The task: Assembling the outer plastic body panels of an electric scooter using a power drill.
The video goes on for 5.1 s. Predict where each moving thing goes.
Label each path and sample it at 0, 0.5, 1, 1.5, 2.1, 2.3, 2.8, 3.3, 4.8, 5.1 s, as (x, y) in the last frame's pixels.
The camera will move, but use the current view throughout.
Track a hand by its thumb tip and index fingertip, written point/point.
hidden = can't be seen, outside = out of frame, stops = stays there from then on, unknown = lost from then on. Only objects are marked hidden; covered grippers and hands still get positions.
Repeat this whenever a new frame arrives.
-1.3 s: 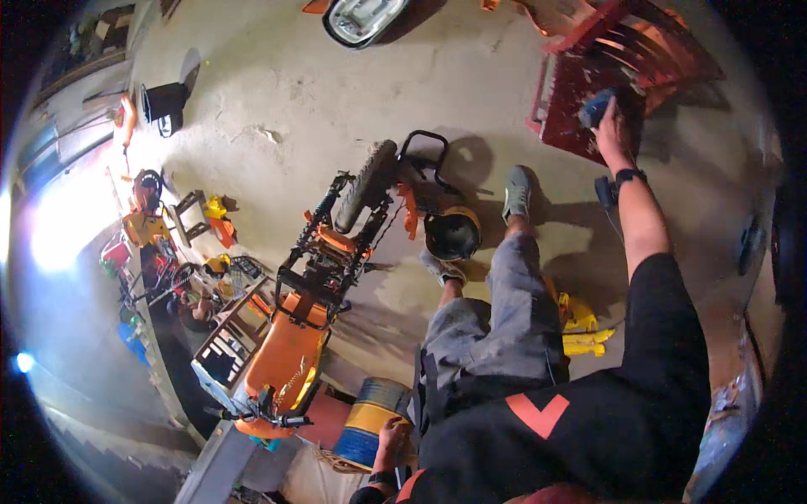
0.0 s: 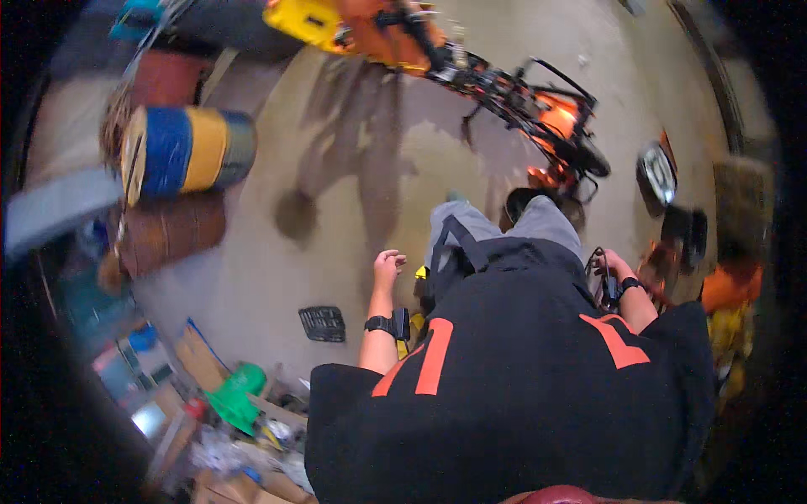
yellow scooter front panel: (306, 21) (306, 21) (306, 21) (306, 21) (306, 21) (306, 21) (314, 30) (323, 53) (328, 59) (327, 59)
left hand: (394, 255)/(396, 251) (396, 310)/(401, 309) (312, 254)/(315, 249) (264, 204)/(267, 209) (242, 50)/(248, 48) (274, 19)/(282, 19) (364, 10)/(366, 13) (390, 10)/(395, 13) stops
right hand: (593, 256)/(592, 261) (555, 165)/(552, 168) (464, 141)/(461, 151) (443, 137)/(442, 140) (325, 69)/(336, 67) (303, 11)/(310, 6) outside (398, 4)/(407, 7) (408, 8)/(412, 11) (397, 4)/(402, 6)

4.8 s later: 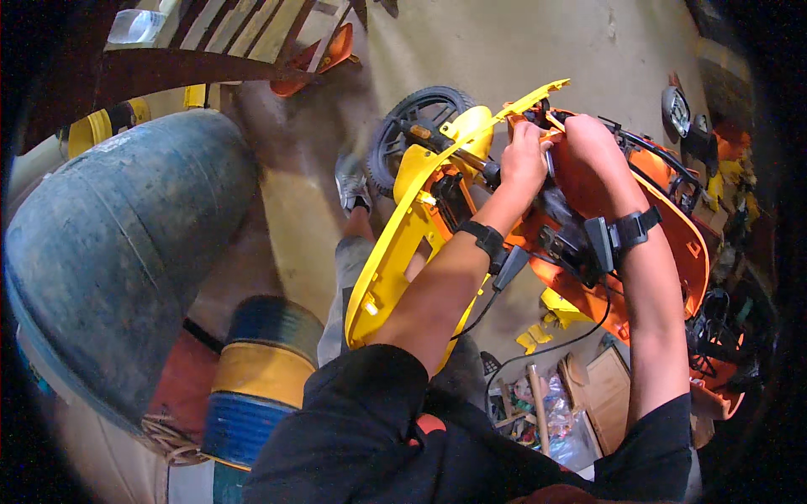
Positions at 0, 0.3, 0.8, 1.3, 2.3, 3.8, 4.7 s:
yellow scooter front panel: (410, 233) (408, 236) (406, 243) (432, 281) (462, 279) (504, 266) (492, 288)
left hand: (546, 143)/(541, 134) (545, 141)/(539, 133) (525, 135)/(511, 122) (352, 307)/(334, 270) (457, 250)/(403, 244) (564, 246)/(596, 155) (540, 261)/(582, 213)
right hand: (571, 135)/(573, 134) (562, 138)/(567, 137) (544, 134)/(548, 130) (475, 330)/(485, 310) (486, 325)/(479, 316) (688, 343)/(696, 336) (661, 357)/(653, 351)

